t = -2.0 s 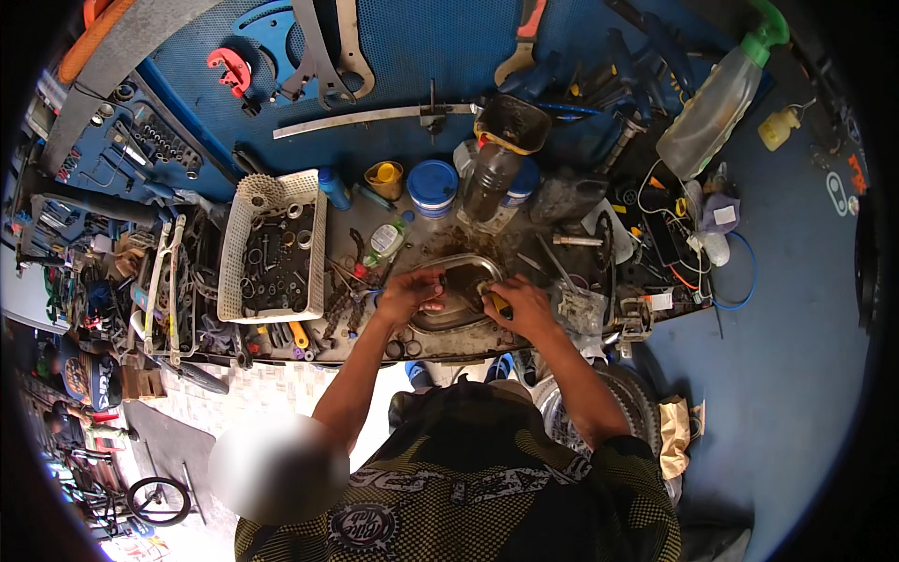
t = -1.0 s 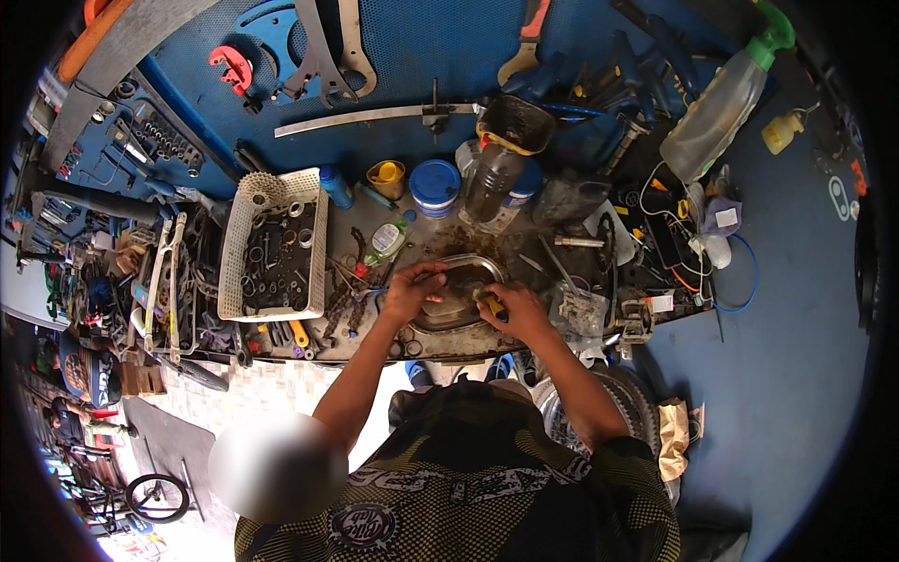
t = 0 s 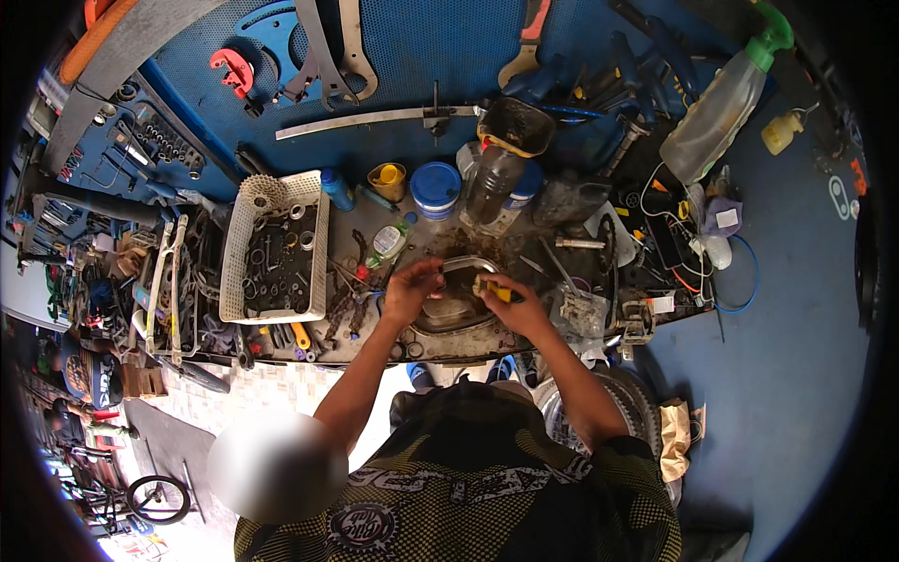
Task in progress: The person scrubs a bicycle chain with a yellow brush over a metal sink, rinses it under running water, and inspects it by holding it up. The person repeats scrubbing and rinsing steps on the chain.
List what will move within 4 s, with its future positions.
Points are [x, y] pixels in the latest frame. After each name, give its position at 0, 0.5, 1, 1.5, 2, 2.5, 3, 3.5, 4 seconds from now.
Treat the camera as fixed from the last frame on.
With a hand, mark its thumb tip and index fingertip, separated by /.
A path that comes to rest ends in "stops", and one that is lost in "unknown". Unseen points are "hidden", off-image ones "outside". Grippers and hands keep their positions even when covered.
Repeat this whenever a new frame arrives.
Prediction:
yellow-handled brush: [499, 291] [479, 312] [498, 293] [492, 296] [493, 283] [494, 302] [493, 279] [498, 297] [493, 280]
left hand: [440, 280]/[440, 261] [446, 283]/[450, 277] [445, 286]/[446, 266] [447, 288]/[448, 275] [447, 278]/[451, 262] stops
right hand: [483, 292]/[483, 275] [470, 308]/[464, 292] [480, 290]/[478, 280] [481, 300]/[484, 285] [481, 277]/[478, 278] [481, 302]/[483, 287] [479, 270]/[477, 277] [483, 303]/[486, 284] [482, 273]/[478, 277]

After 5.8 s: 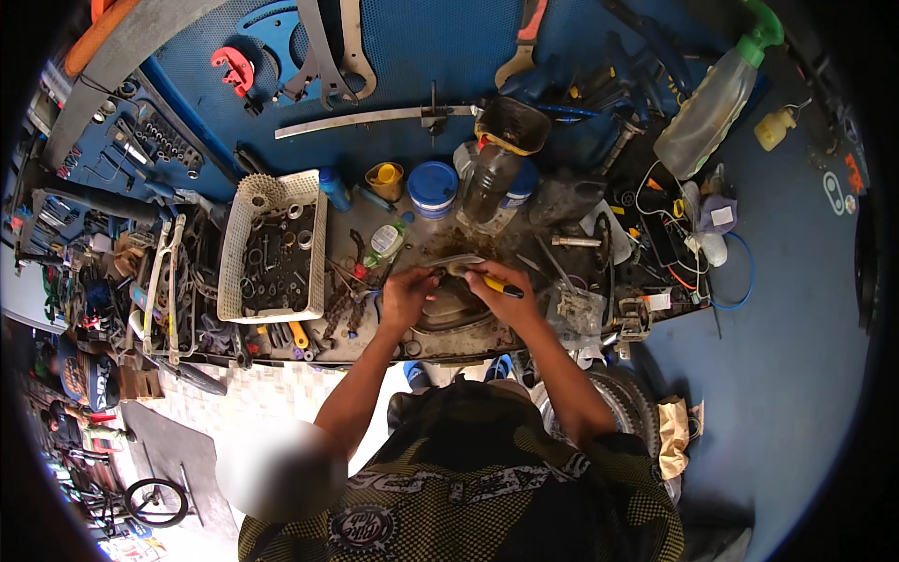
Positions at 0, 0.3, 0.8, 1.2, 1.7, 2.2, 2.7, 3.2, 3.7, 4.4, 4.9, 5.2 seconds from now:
yellow-handled brush: [489, 282] [499, 282] [496, 282] [487, 285] [480, 295] [495, 293] [486, 270] [486, 286] [509, 291] [515, 303] [515, 306] [511, 290]
small metal ring part: [438, 275] [441, 274] [441, 275] [443, 277] [441, 278] [440, 274] [437, 266] [439, 269] [439, 255] [303, 209] [303, 197] [303, 190]
left hand: [436, 278]/[436, 270] [437, 272]/[438, 263] [431, 279]/[434, 265] [434, 273]/[441, 270] [436, 268]/[442, 265] [436, 268]/[444, 264] [434, 270]/[436, 254] [431, 269]/[436, 258] [447, 261]/[445, 254] [296, 213]/[300, 205] [297, 191]/[291, 177] [420, 264]/[422, 257]
right hand: [463, 277]/[465, 272] [479, 274]/[481, 272] [471, 279]/[476, 284] [464, 285]/[469, 277] [461, 299]/[464, 289] [482, 295]/[486, 285] [469, 260]/[475, 272] [467, 277]/[473, 275] [496, 288]/[504, 280] [500, 297]/[508, 294] [501, 300]/[507, 294] [497, 287]/[503, 282]

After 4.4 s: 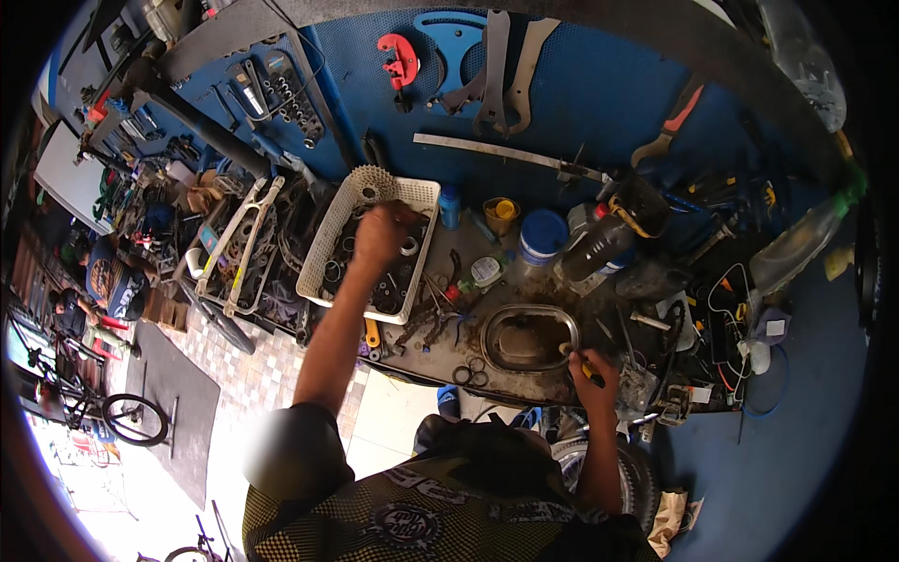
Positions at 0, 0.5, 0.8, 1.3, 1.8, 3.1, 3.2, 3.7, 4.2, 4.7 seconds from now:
yellow-handled brush: [583, 367] [584, 370] [586, 355] [574, 355] [571, 340] [566, 343] [556, 347] [559, 350] [572, 346] [572, 341]
small metal ring part: [414, 221] [417, 209] stops
left hand: [404, 221]/[411, 215] [406, 199]/[403, 183] [510, 307]/[513, 301] [515, 330]/[516, 316] [524, 324]/[527, 313] [522, 310]/[524, 309] [522, 311]/[524, 310] [514, 317]/[514, 319] [517, 319]/[522, 315] [515, 326]/[522, 309]
right hand: [572, 358]/[578, 357] [574, 361]/[580, 357] [575, 349]/[581, 346] [561, 353]/[568, 343] [553, 329]/[553, 333] [548, 335]/[555, 332] [542, 340]/[549, 337] [544, 348]/[550, 343] [559, 340]/[565, 335] [556, 337]/[563, 328]

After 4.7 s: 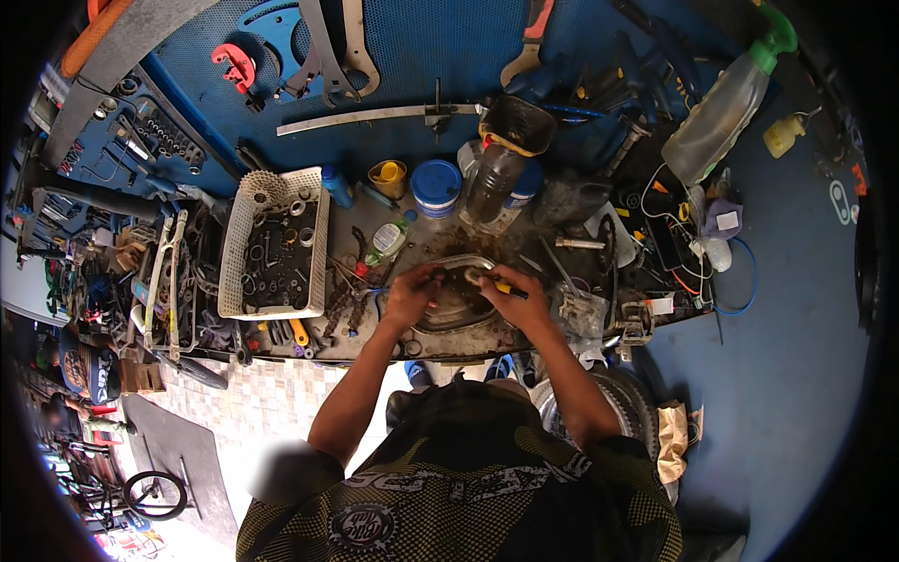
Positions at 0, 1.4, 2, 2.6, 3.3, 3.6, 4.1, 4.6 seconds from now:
yellow-handled brush: [497, 285] [491, 300] [472, 300] [484, 296] [490, 302] [472, 291] [486, 279] [479, 292]
left hand: [437, 285]/[440, 266] [428, 267]/[430, 256] [429, 273]/[432, 273] [432, 272]/[435, 277] [436, 283]/[437, 264] [439, 284]/[439, 271] [435, 271]/[437, 261] [434, 266]/[434, 258]
right hand: [478, 286]/[484, 274] [478, 302]/[486, 286] [463, 292]/[467, 283] [466, 298]/[466, 287] [475, 308]/[479, 290] [454, 287]/[455, 285] [460, 273]/[463, 278] [466, 285]/[470, 276]

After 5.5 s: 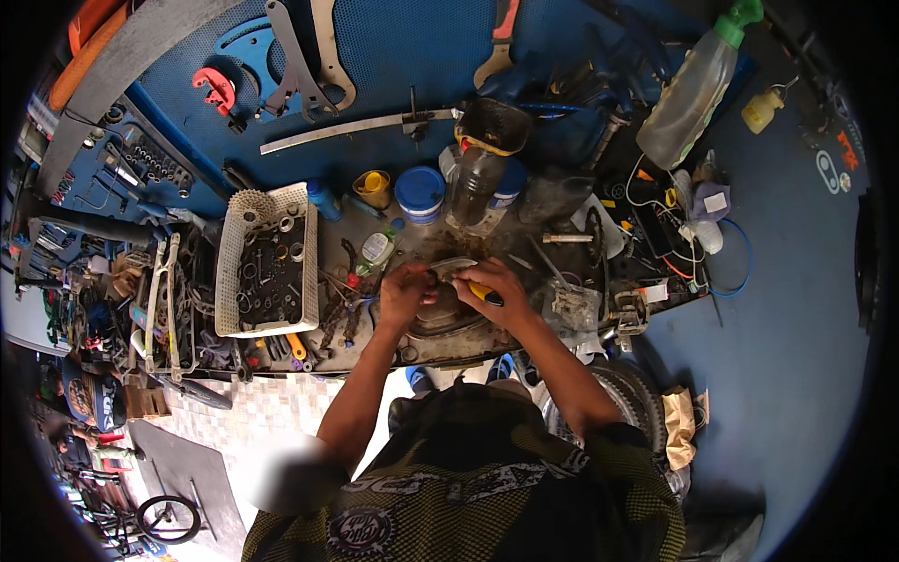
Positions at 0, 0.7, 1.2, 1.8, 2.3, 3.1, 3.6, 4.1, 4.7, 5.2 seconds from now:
right hand: [454, 296]/[455, 284] [454, 311]/[456, 300] [457, 299]/[459, 290] [462, 298]/[463, 288] [464, 294]/[467, 284] [462, 291]/[465, 282] [474, 296]/[479, 287] [456, 275]/[458, 284] [451, 301]/[458, 294] [457, 301]/[461, 294]

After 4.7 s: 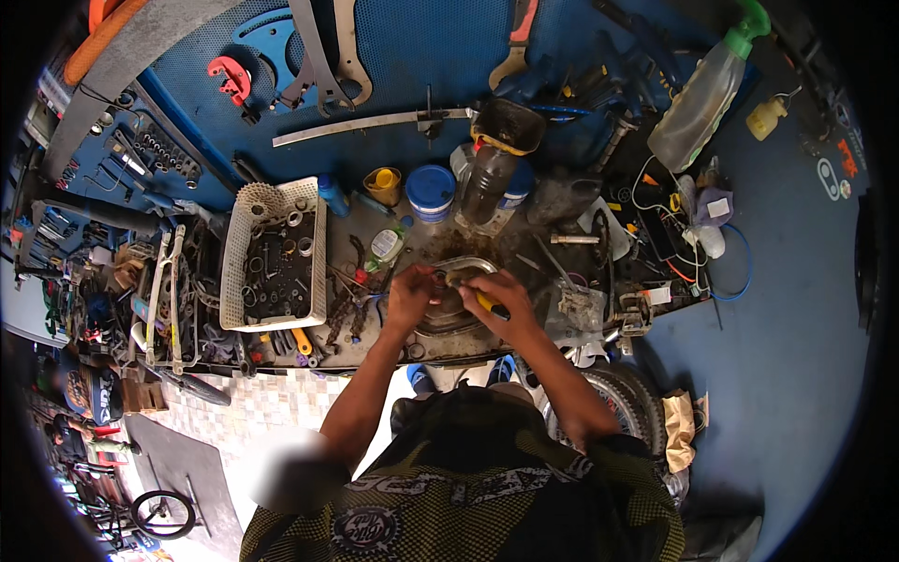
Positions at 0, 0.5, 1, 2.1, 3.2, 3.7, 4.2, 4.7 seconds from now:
yellow-handled brush: [482, 299] [484, 302] [483, 304] [473, 294] [491, 281] [494, 305] [490, 286] [486, 295]
left hand: [432, 277]/[435, 271] [434, 280]/[439, 272] [434, 282]/[441, 275] [437, 296]/[436, 279] [428, 275]/[434, 267] [435, 283]/[436, 267] [426, 276]/[428, 276] [429, 272]/[433, 272]
right hand: [461, 298]/[468, 292] [467, 298]/[471, 291] [464, 303]/[465, 293] [453, 296]/[459, 295] [471, 284]/[478, 274] [484, 309]/[492, 298] [466, 290]/[469, 279] [468, 295]/[471, 283]

